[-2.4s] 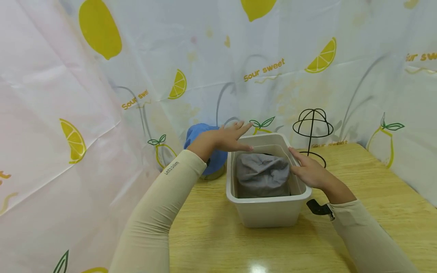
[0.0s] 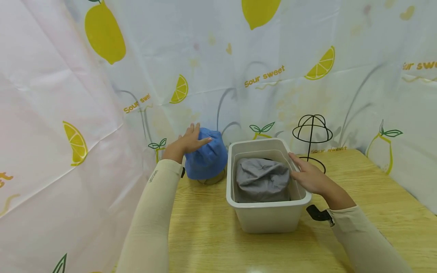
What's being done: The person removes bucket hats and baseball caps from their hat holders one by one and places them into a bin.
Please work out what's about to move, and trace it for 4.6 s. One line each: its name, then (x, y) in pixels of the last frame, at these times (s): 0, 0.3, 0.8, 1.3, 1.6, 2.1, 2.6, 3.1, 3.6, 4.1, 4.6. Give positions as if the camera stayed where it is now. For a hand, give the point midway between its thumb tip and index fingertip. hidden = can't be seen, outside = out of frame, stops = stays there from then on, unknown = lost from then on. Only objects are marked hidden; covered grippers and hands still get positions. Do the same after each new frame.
blue bucket hat: (207, 155) (207, 155) (207, 155) (206, 154) (206, 154) (206, 151) (205, 144) (206, 138) (209, 135) (211, 131) (221, 129)
left hand: (200, 130) (195, 131) (192, 135) (190, 136) (189, 134) (189, 128) (189, 117) (190, 111) (194, 108) (196, 104) (203, 104)

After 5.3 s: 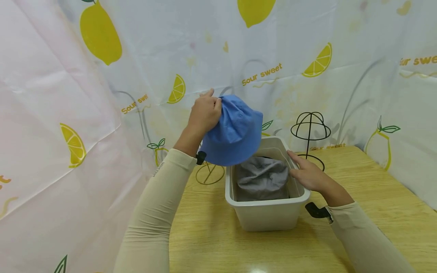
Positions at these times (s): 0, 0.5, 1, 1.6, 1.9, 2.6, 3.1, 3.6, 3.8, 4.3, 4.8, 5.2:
blue bucket hat: (233, 131) (246, 135) (254, 142) (252, 152) (248, 157) (260, 155) (259, 162) (261, 168) stops
left hand: (216, 106) (227, 109) (236, 114) (235, 123) (233, 126) (245, 122) (240, 128) (237, 140) (239, 143) (247, 151) (256, 146) (257, 151)

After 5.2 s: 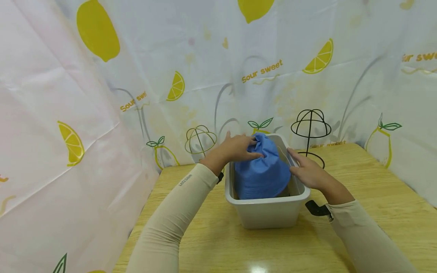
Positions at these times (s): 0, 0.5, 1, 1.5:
blue bucket hat: (262, 169) (263, 172) (265, 177) (265, 179)
left hand: (257, 149) (259, 153) (263, 164) (262, 169)

